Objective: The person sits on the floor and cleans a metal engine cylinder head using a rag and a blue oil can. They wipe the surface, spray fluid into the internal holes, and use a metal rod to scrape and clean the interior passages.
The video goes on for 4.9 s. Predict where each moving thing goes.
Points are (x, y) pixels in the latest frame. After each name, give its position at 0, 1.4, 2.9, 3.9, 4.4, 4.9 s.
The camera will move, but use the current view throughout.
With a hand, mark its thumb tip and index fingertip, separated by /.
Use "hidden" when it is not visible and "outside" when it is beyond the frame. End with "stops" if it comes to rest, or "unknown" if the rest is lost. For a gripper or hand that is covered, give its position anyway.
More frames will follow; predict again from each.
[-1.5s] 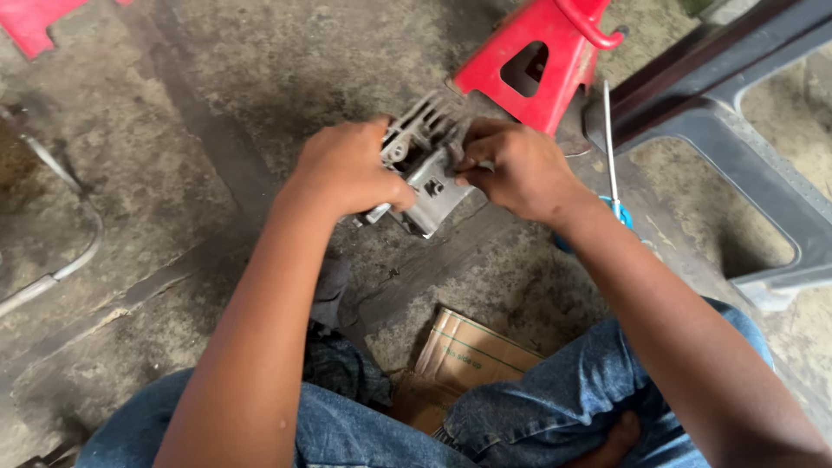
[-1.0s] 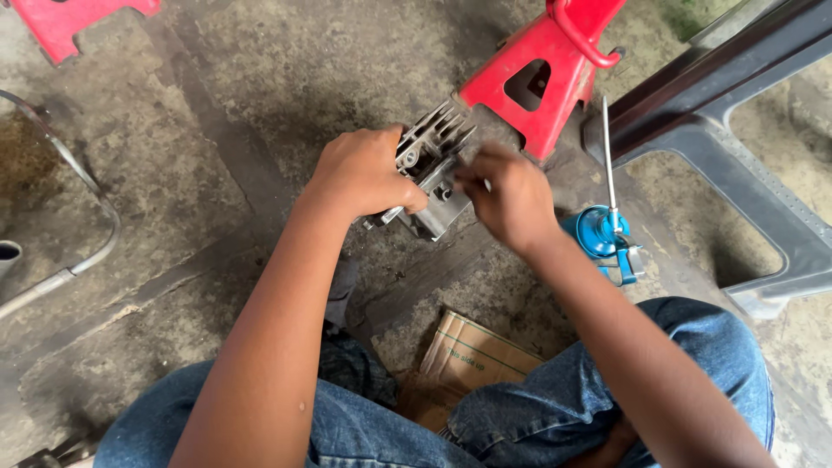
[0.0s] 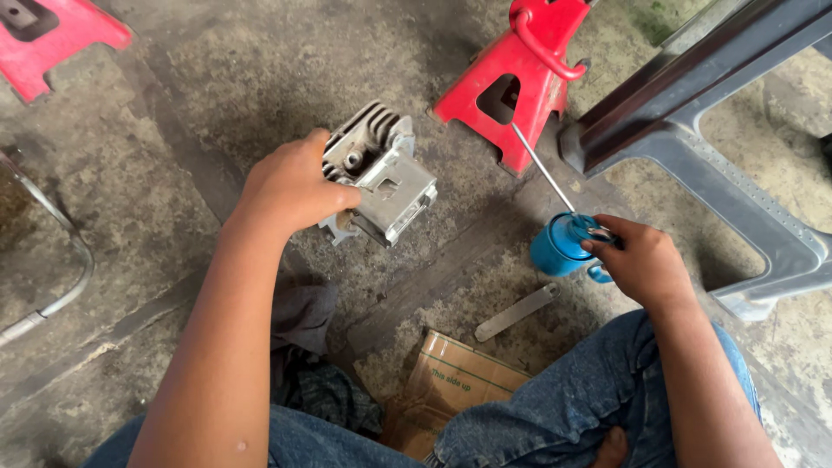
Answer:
finned metal cylinder head: (377, 174) (357, 174) stops
blue oil can with long spout: (564, 244) (561, 255) (567, 259) (556, 253) (532, 275) (499, 266)
left hand: (348, 201)/(320, 136) (580, 281)/(537, 237) (437, 188)/(408, 160) (431, 184)/(402, 155) (406, 154)/(431, 196) (341, 191)/(376, 224)
right hand: (587, 244)/(598, 217) (641, 221)/(639, 222) (613, 214)/(614, 248) (606, 214)/(616, 249) (588, 220)/(560, 238) (492, 279)/(519, 278)

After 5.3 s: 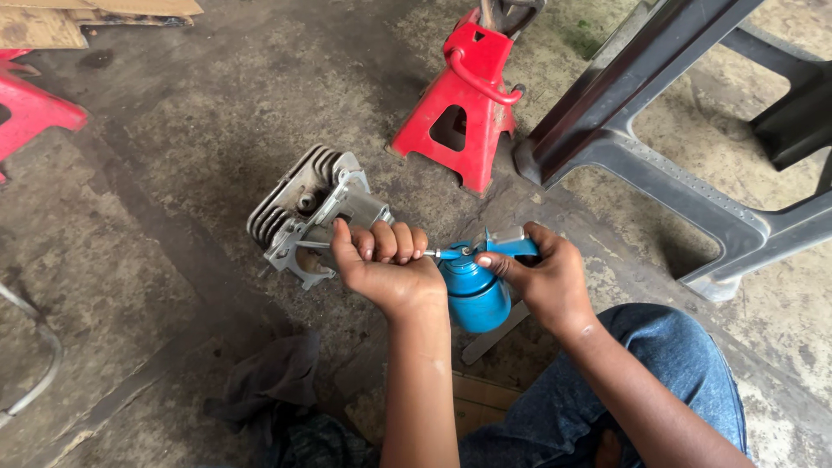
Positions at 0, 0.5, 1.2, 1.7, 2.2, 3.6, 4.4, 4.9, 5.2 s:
blue oil can with long spout: (473, 289) (465, 292) (520, 218) (554, 253) (552, 313) (552, 290) (491, 311) (461, 353) (464, 360)
left hand: (333, 225)/(367, 258) (332, 223)/(370, 256) (558, 241)/(495, 171) (599, 285)/(552, 213) (612, 353)/(554, 267) (620, 330)/(555, 289) (537, 309)/(479, 264) (519, 367)/(462, 302) (510, 363)/(460, 315)
right hand: (483, 260)/(511, 243) (473, 259)/(495, 254) (584, 186)/(580, 216) (666, 201)/(617, 228) (661, 237)/(596, 259) (572, 193)/(550, 222) (538, 297)/(499, 227) (486, 388)/(482, 269) (482, 389)/(491, 269)

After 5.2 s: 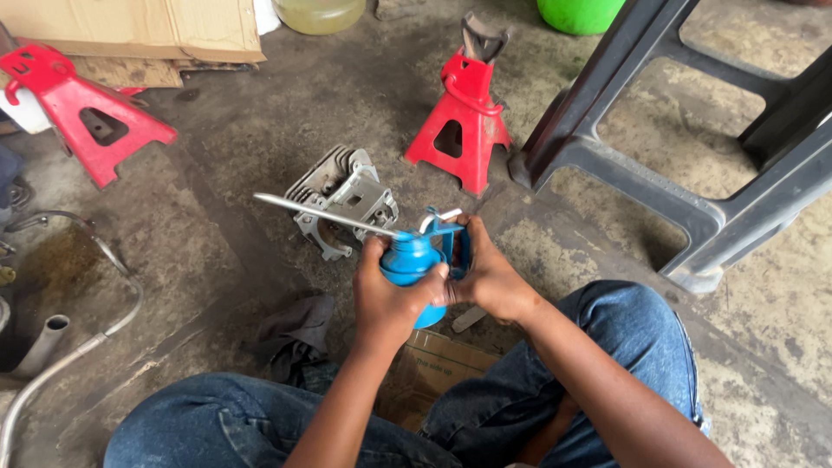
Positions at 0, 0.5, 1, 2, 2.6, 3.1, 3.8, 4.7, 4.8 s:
blue oil can with long spout: (415, 274) (419, 271) (435, 276) (460, 256) (452, 258) (455, 261) (451, 255) (457, 241) (464, 242)
left hand: (443, 269)/(411, 238) (439, 258)/(409, 240) (453, 271)/(404, 236) (479, 274)/(428, 222) (469, 277)/(419, 220) (461, 284)/(415, 223) (421, 269)/(411, 249) (299, 191)/(275, 163) (294, 187)/(273, 160)
right hand: (429, 298)/(444, 217) (460, 254)/(442, 213) (455, 231)/(461, 250) (514, 228)/(501, 257) (494, 224)/(486, 246) (496, 217)/(484, 244) (491, 216)/(488, 245) (481, 230)/(482, 237) (482, 232)/(484, 236)

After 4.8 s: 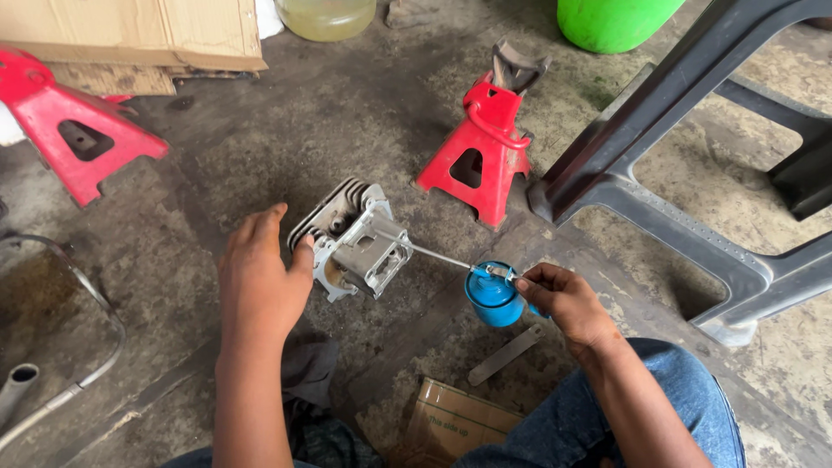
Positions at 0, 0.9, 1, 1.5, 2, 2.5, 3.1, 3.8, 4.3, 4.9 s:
left hand: (306, 238)/(281, 205) (363, 243)/(356, 223) (364, 243)/(359, 222) (363, 238)/(358, 219) (367, 240)/(363, 219) (369, 238)/(369, 220) (376, 242)/(371, 221) (376, 241)/(375, 221) (373, 241)/(371, 220) (368, 239)/(367, 221)

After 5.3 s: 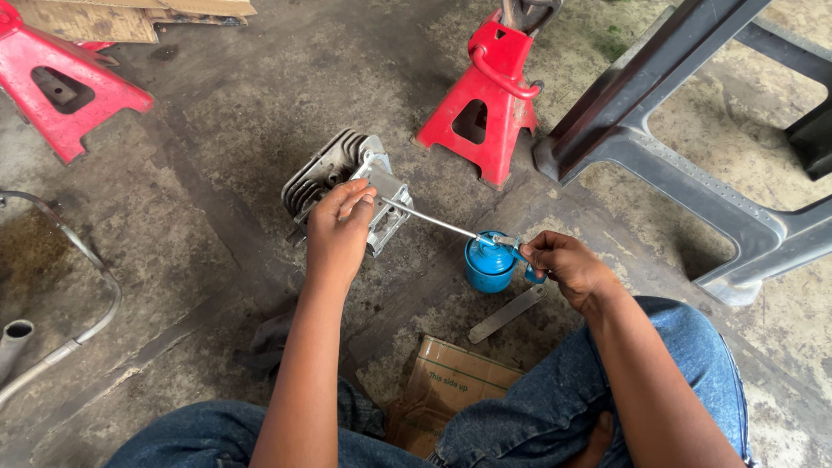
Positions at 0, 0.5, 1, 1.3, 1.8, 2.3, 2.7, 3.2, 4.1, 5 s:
right hand: (523, 250)/(525, 253) (522, 246)/(528, 251) (519, 249)/(524, 255) (519, 251)/(519, 257) (521, 254)/(518, 261) (519, 258)/(517, 259) (521, 255)/(521, 257) (521, 259)/(519, 262) (517, 259)/(517, 262) (539, 242)/(532, 245)

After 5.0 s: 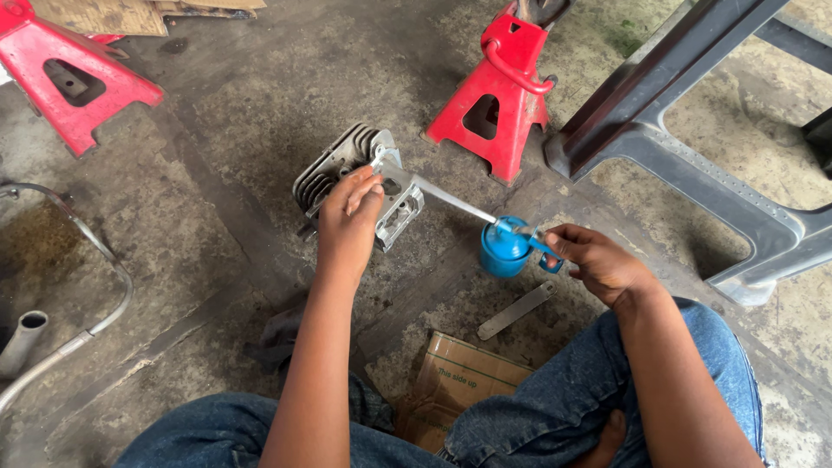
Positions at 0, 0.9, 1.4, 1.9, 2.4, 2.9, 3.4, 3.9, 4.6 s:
dark blue denim rag: (369, 406) (369, 406) (369, 406) (369, 406) (369, 406) (369, 406) (368, 384) (367, 368) (389, 420)
left hand: (376, 188)/(372, 167) (370, 175)/(371, 156) (358, 177)/(355, 153) (400, 192)/(371, 160) (389, 188)/(368, 152) (304, 158)/(309, 130) (241, 146)/(264, 109) (172, 145)/(210, 95) (231, 143)/(249, 119)
right hand: (549, 239)/(542, 241) (549, 238)/(554, 238) (584, 204)/(584, 205) (569, 207)/(568, 209) (562, 208)/(560, 209) (442, 310)/(427, 291) (342, 387)/(340, 365) (404, 328)/(395, 302) (367, 370)/(365, 314)

